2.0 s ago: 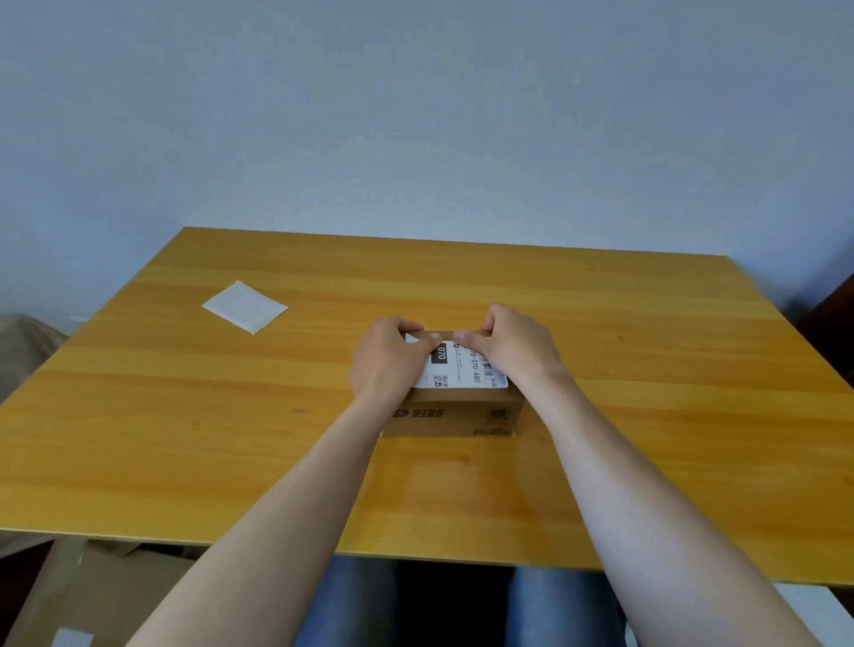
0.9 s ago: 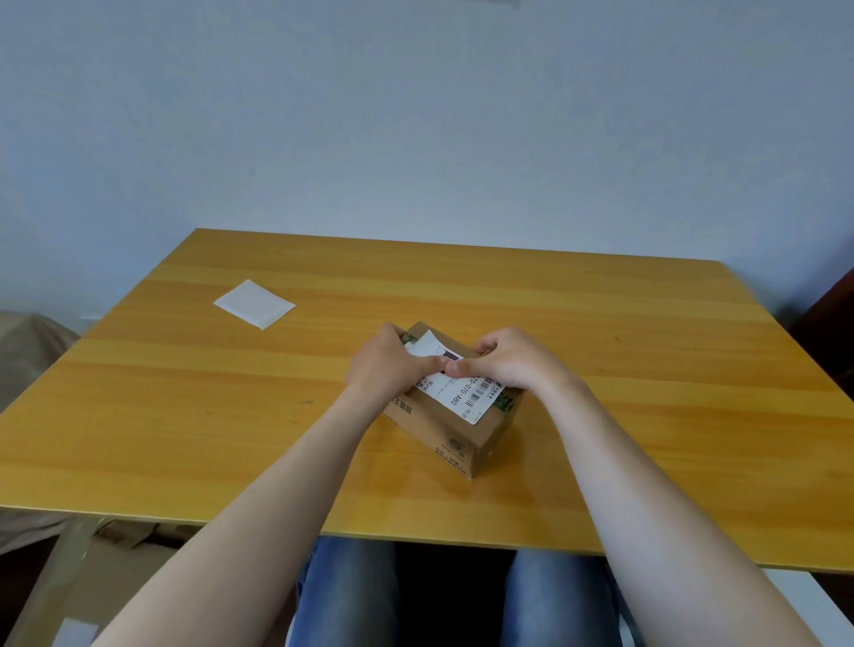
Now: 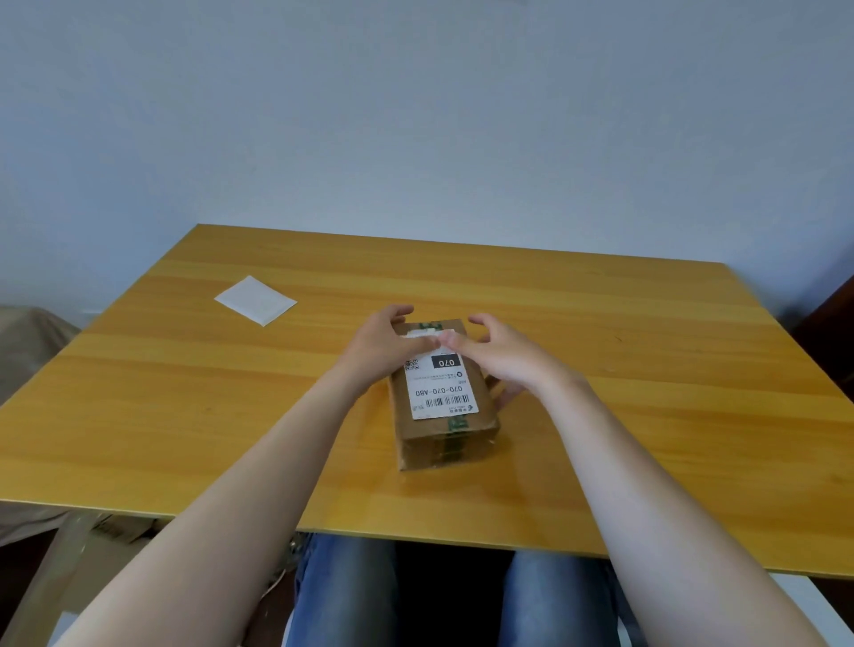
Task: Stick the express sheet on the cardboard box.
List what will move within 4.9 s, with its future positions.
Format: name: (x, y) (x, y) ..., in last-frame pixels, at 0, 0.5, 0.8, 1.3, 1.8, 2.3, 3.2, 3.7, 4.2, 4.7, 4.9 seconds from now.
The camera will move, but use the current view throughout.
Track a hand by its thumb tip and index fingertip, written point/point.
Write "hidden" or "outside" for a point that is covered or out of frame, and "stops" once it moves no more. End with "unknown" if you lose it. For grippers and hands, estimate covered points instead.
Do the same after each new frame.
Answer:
cardboard box with shipping label: (444, 392) (444, 394) (443, 394) (443, 395) (444, 395) (433, 392) (429, 393) (413, 385) (418, 392) stops
left hand: (438, 337)/(412, 305) (441, 359)/(414, 320) (442, 349)/(413, 320) (443, 332)/(413, 326) (443, 322)/(419, 327) (435, 361)/(421, 314) (433, 325)/(418, 326) (427, 342)/(411, 325) (428, 364)/(402, 369) (434, 338)/(404, 355) (431, 330)/(399, 344)
right hand: (438, 332)/(467, 316) (430, 372)/(454, 318) (433, 361)/(453, 320) (438, 341)/(454, 322) (446, 326)/(456, 319) (420, 376)/(450, 316) (424, 334)/(455, 331) (444, 326)/(471, 343) (414, 375)/(444, 327) (421, 350)/(457, 339) (422, 343)/(458, 336)

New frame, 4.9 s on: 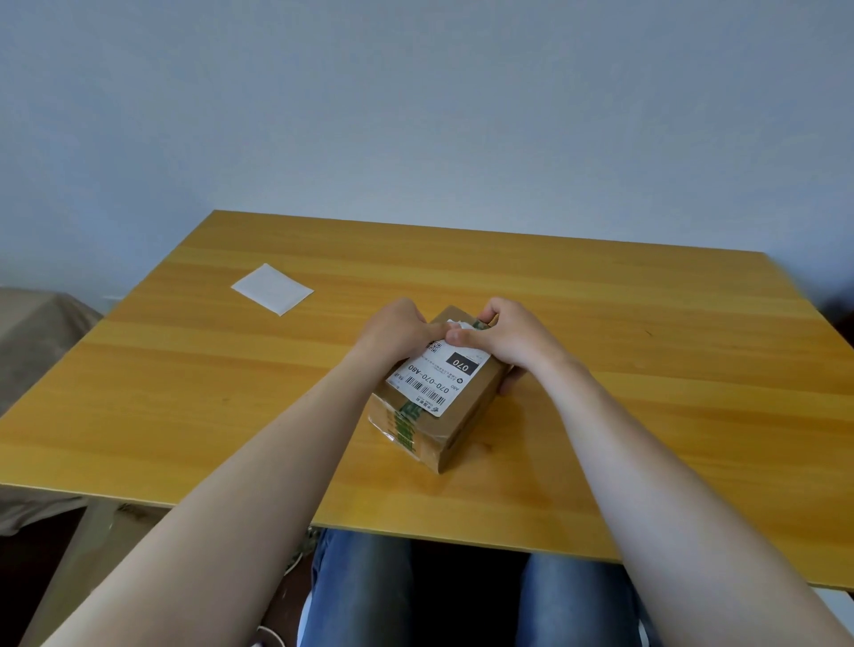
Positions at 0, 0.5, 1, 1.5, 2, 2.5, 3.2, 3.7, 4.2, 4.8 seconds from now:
cardboard box with shipping label: (439, 388) (436, 383) (441, 371) (445, 370) (439, 366) (443, 379) (448, 378) (451, 375) (448, 383) (450, 385)
left hand: (452, 322)/(419, 337) (448, 307)/(420, 326) (442, 340)/(410, 338) (440, 321)/(423, 342) (426, 306)/(414, 299) (442, 349)/(411, 340) (437, 313)/(402, 334) (440, 330)/(404, 298) (445, 344)/(418, 321) (454, 311)/(419, 326)
right hand: (443, 336)/(480, 329) (448, 317)/(484, 327) (431, 342)/(454, 306) (437, 324)/(463, 314) (457, 308)/(487, 324) (436, 360)/(450, 346) (436, 314)/(472, 342) (453, 318)/(460, 340) (429, 353)/(451, 304) (431, 325)/(449, 314)

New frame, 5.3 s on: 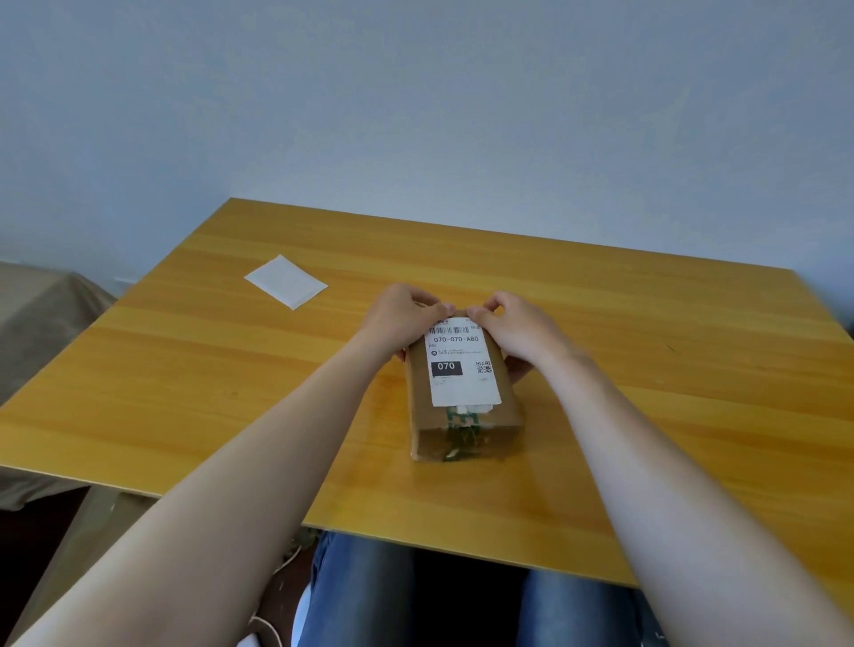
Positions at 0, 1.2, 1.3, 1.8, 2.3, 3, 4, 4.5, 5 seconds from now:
cardboard box with shipping label: (463, 386) (462, 385) (463, 385) (442, 374) stops
left hand: (453, 305)/(441, 314) (460, 320)/(432, 317) (459, 314)/(434, 316) (457, 313)/(438, 305) (459, 353)/(429, 358) (463, 320)/(415, 329) (473, 310)/(426, 340) (454, 339)/(428, 349) (455, 313)/(409, 326)
right hand: (469, 305)/(481, 318) (450, 331)/(475, 315) (449, 324)/(477, 316) (467, 304)/(494, 322) (437, 350)/(471, 323) (450, 336)/(484, 327) (474, 302)/(493, 325) (449, 354)/(465, 290) (449, 320)/(467, 298)

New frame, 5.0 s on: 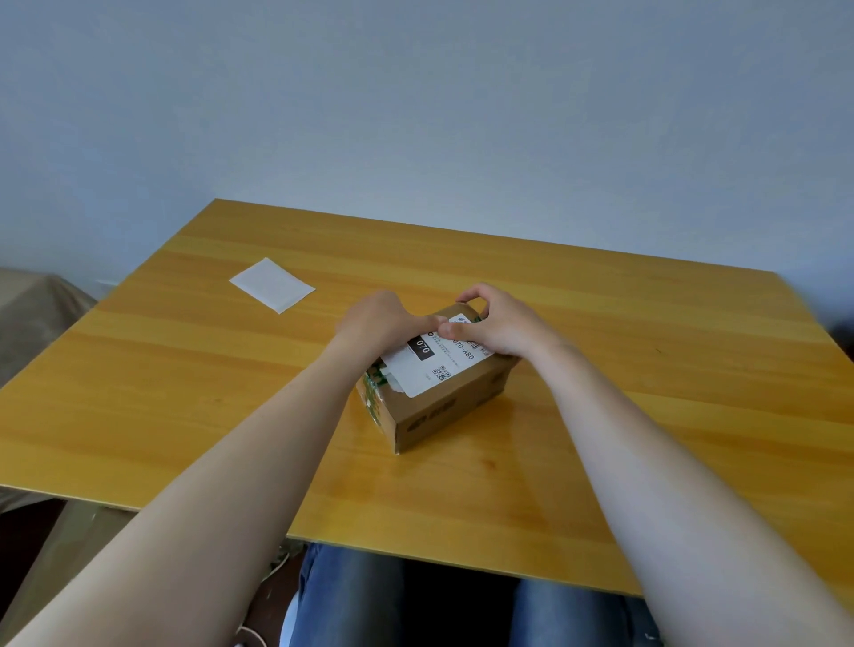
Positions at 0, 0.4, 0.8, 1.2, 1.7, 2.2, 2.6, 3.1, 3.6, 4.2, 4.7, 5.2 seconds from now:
cardboard box with shipping label: (434, 375) (436, 372) (428, 366) (431, 376) (434, 375) (446, 373) (442, 390) (443, 390) (453, 375) (453, 378) (432, 388) (441, 343)
left hand: (444, 317)/(397, 331) (434, 300)/(402, 329) (437, 322)/(408, 301) (438, 340)/(419, 313) (438, 312)/(423, 317) (443, 330)/(414, 300) (441, 343)/(424, 312) (443, 317)/(423, 321) (449, 314)/(428, 289) (451, 327)/(426, 304) (444, 311)/(438, 315) (417, 311)/(390, 287)
right hand: (438, 325)/(457, 302) (447, 309)/(463, 307) (449, 322)/(464, 316) (432, 340)/(448, 324) (442, 318)/(447, 332) (456, 320)/(469, 350) (430, 361)/(448, 356) (435, 325)/(465, 361) (456, 311)/(466, 314) (441, 344)/(466, 304) (441, 321)/(480, 322) (484, 312)/(510, 314)

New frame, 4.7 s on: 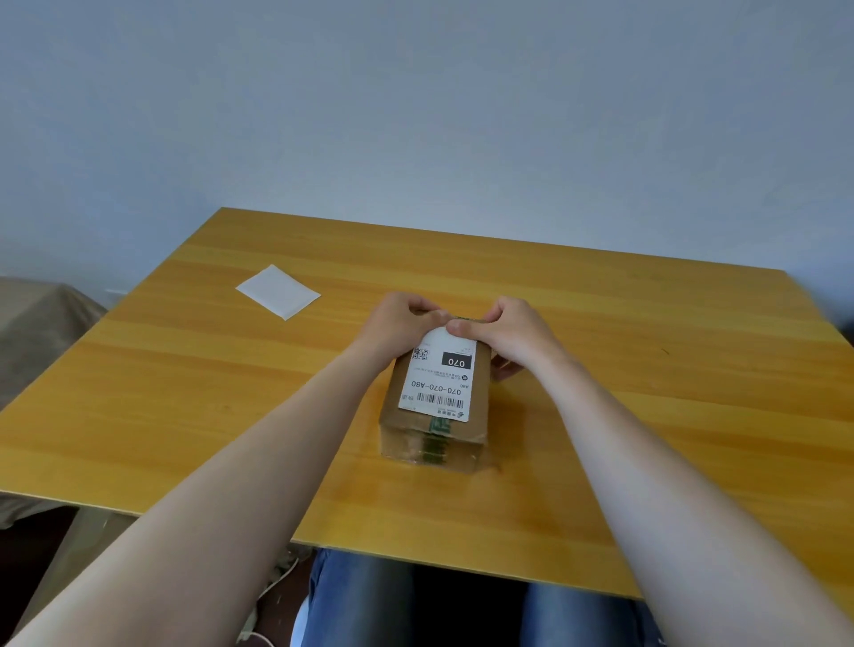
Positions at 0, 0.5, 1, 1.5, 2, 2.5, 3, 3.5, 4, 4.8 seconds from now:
cardboard box with shipping label: (438, 392) (446, 347) (457, 378) (464, 381) (464, 381) (465, 383) (463, 372) stops
left hand: (449, 315)/(443, 320) (422, 316)/(395, 292) (445, 323)/(410, 298) (459, 344)/(423, 298) (460, 334)/(424, 303) (452, 310)/(425, 313) (423, 304)/(421, 291) (462, 322)/(462, 322) (462, 329)/(462, 327) (463, 352)/(460, 315)
right hand: (445, 326)/(485, 326) (489, 316)/(515, 317) (474, 334)/(501, 356) (458, 351)/(494, 311) (462, 338)/(494, 315) (475, 311)/(496, 319) (500, 306)/(495, 307) (468, 327)/(468, 326) (464, 326)/(465, 325) (465, 348)/(467, 311)

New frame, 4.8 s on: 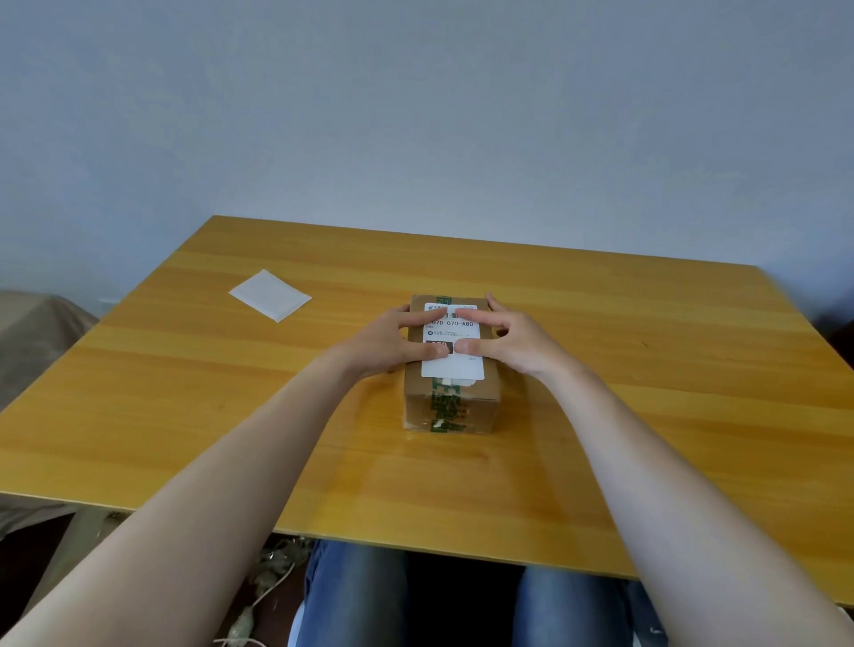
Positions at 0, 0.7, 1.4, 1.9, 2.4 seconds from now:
cardboard box with shipping label: (451, 364) (452, 364) (453, 365) (470, 362) (496, 356)
left hand: (450, 347)/(446, 313) (436, 366)/(437, 301) (429, 378)/(439, 301) (445, 376)/(456, 297) (469, 370)/(462, 290)
right hand: (451, 342)/(452, 308) (462, 362)/(461, 303) (469, 378)/(468, 302) (496, 379)/(487, 300) (527, 373)/(524, 295)

